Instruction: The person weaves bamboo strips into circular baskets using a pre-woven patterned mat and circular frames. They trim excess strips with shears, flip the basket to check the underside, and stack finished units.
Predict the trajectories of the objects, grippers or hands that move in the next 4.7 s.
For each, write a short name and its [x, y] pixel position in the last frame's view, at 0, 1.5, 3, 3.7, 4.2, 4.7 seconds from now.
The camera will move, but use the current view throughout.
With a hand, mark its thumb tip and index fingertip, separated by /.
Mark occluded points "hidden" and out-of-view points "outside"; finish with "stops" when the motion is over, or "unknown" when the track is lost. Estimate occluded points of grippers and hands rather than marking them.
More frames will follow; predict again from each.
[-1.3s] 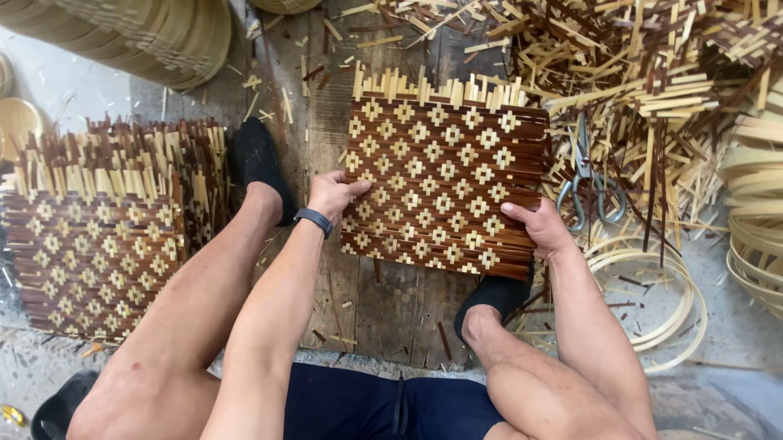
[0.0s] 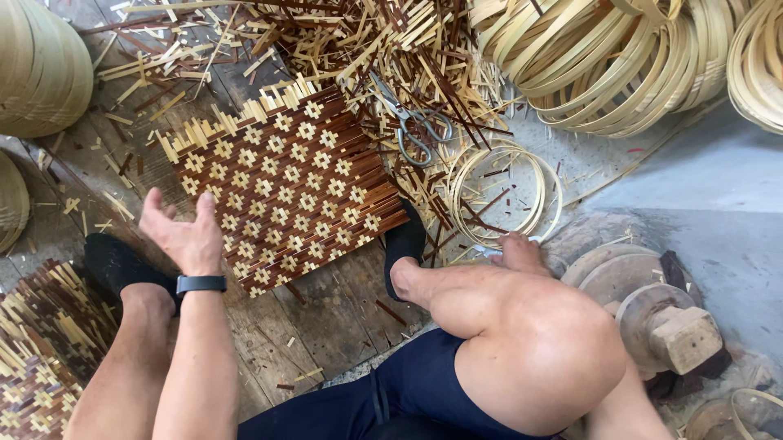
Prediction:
thin bamboo hoop: hidden [391, 303] [286, 186] [302, 176] [305, 182] [307, 187]
left hand: [206, 198]/[155, 192] [253, 181]/[303, 242] [166, 167]/[190, 191] [250, 209]/[240, 204] [249, 205]/[240, 201] [252, 210]/[242, 207]
right hand: [492, 250]/[496, 238] [300, 239]/[282, 234] [366, 125]/[360, 148] [357, 154]/[355, 145] [358, 158]/[359, 151] [357, 160]/[358, 154]

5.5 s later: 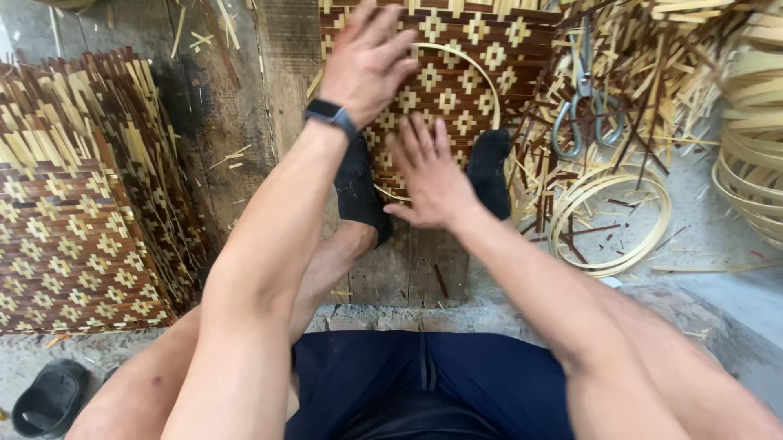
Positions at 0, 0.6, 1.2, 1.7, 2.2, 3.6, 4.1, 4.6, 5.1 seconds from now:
patterned woven bamboo mat: [434, 104] [439, 108] [426, 128] [422, 138] [422, 145] [437, 133] [426, 142] [459, 98] [446, 116]
thin bamboo hoop: [425, 122] [433, 127] [427, 134] [420, 140] [423, 141] [436, 136] [426, 144] [443, 118] [441, 128]
left hand: [414, 59]/[411, 32] [428, 49]/[424, 49] [437, 38]/[428, 46] [433, 50]/[418, 60] [378, 91]/[363, 78] [358, 125]/[343, 113] [351, 121]/[329, 109] [323, 91]/[345, 110] [338, 110]/[320, 105]
right hand: [392, 202]/[400, 128] [380, 178]/[379, 149] [466, 54]/[461, 57] [473, 62]/[462, 100] [389, 65]/[406, 63] [647, 186]/[668, 169] [510, 189]/[522, 168] [581, 118]/[548, 112] [407, 167]/[456, 82]

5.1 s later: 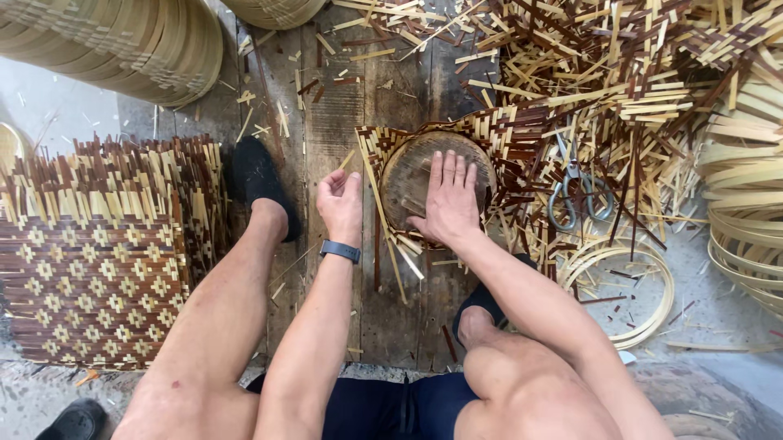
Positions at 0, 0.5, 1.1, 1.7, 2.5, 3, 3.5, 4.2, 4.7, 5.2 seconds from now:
patterned woven bamboo mat: [440, 177] [457, 186] [466, 190] [472, 201] [471, 209] [461, 210] [458, 211] [440, 212] [447, 206] [439, 194]
thin bamboo hoop: [437, 187] [457, 196] [457, 198] [467, 195] [468, 200] [462, 200] [461, 202] [452, 203] stops
round wooden mold: [436, 186] [456, 195] [460, 196] [468, 194] [470, 199] [464, 200] [462, 202] [453, 203] stops
metal shears: [575, 181] [575, 181] [581, 205] [578, 248] [547, 198] [542, 196] [521, 177] [511, 176] [506, 174] [513, 177]
left hand: [354, 174]/[342, 171] [315, 164]/[299, 156] [496, 200]/[448, 175] [489, 208]/[442, 164] [481, 224]/[461, 163] [469, 227]/[473, 165] [453, 220]/[484, 172] [467, 227]/[439, 176] [458, 227]/[448, 172] [448, 222]/[467, 172]
right hand: [409, 217]/[444, 150] [440, 235]/[450, 161] [574, 220]/[598, 204] [567, 261]/[587, 245] [566, 202]/[576, 201] [560, 199]/[571, 193] [561, 181]/[563, 170] [535, 172]/[547, 173] [536, 181]/[537, 169] [521, 184]/[544, 187]

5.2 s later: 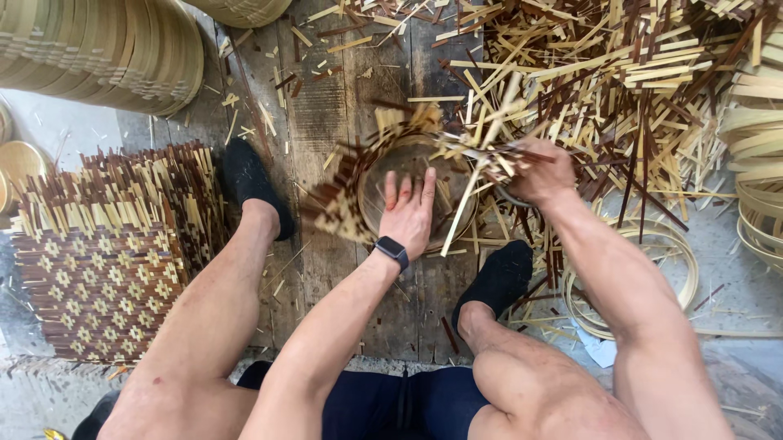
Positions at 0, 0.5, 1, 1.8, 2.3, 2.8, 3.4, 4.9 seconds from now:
patterned woven bamboo mat: [404, 186] [405, 179] [414, 183] [419, 186] [415, 194] [415, 196] stops
metal shears: [492, 163] [497, 160] [505, 160] [488, 146] [486, 152] [500, 177] [513, 168] [526, 70]
left hand: [416, 214]/[427, 163] [442, 216]/[428, 166] [424, 225]/[448, 186] [417, 225]/[443, 215] [447, 225]/[409, 163] [434, 238]/[423, 169] [430, 245]/[433, 177] [400, 246]/[442, 201]
right hand: [498, 169]/[525, 171] [505, 163]/[522, 177] [529, 158]/[549, 171] [516, 145]/[519, 146] [507, 164]/[516, 148] [509, 192]/[538, 162] [536, 175]/[545, 169] [557, 102]/[565, 102]

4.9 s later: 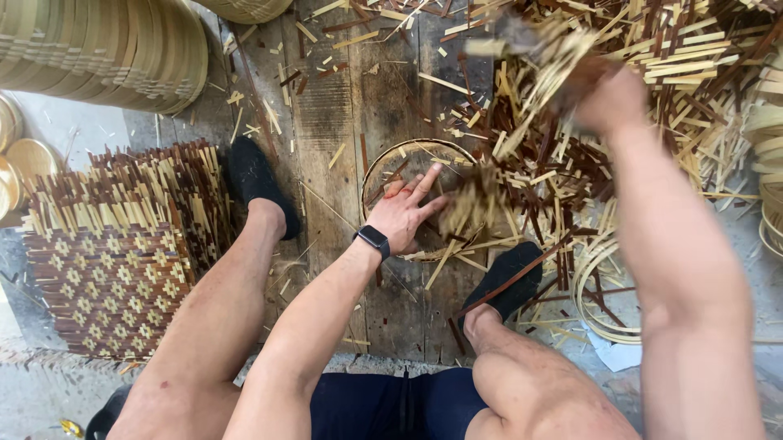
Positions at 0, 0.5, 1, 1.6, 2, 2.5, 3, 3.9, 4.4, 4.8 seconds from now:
patterned woven bamboo mat: [422, 198] [419, 182] [423, 197] [428, 200] [431, 203] [427, 200] [445, 186] [449, 184] [448, 173] [450, 173]
thin bamboo hoop: [422, 198] [419, 182] [423, 197] [428, 200] [431, 203] [427, 200] [445, 186] [449, 184] [448, 173] [450, 173]
round wooden mold: [422, 199] [418, 182] [421, 198] [427, 202] [429, 205] [426, 202] [445, 187] [448, 185] [448, 173] [450, 173]
metal shears: [538, 61] [590, 250] [597, 102] [570, 129] stops
left hand: [407, 243]/[451, 198] [431, 226]/[431, 152] [430, 185]/[395, 146] [438, 140]/[433, 135] [445, 141]/[440, 136] [385, 168]/[378, 168] [387, 153]/[382, 145] [394, 209]/[394, 216] [426, 230]/[426, 235] [427, 230]/[426, 232]
right hand: [570, 94]/[579, 95] [588, 265]/[618, 266] [593, 134]/[611, 129] [481, 189]/[489, 182] [483, 191]/[492, 191] [482, 222]/[486, 218] [500, 209]/[511, 195] [495, 220]/[500, 218] [495, 218]/[498, 218] [483, 219]/[524, 180]

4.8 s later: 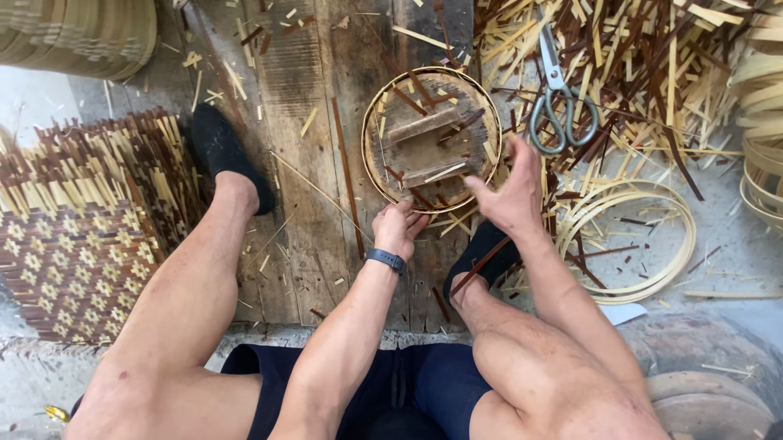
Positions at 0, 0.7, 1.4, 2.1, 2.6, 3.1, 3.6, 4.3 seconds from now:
patterned woven bamboo mat: [432, 139] [389, 117] [365, 139] [403, 138] [474, 78] [465, 43] hidden hidden
thin bamboo hoop: [432, 139] [386, 117] [365, 139] [404, 138] [481, 84] [469, 47] hidden hidden
round wooden mold: [432, 141] [466, 143] [419, 150] stops
left hand: [409, 200]/[408, 202] [336, 130]/[330, 111] [276, 98]/[295, 102] [475, 184]/[466, 150] [420, 174]/[425, 145] [391, 126]/[412, 106] outside outside
right hand: [465, 184]/[507, 142] [496, 154]/[474, 127] [489, 164]/[467, 172] [474, 202]/[476, 196] [471, 201]/[473, 198] stops

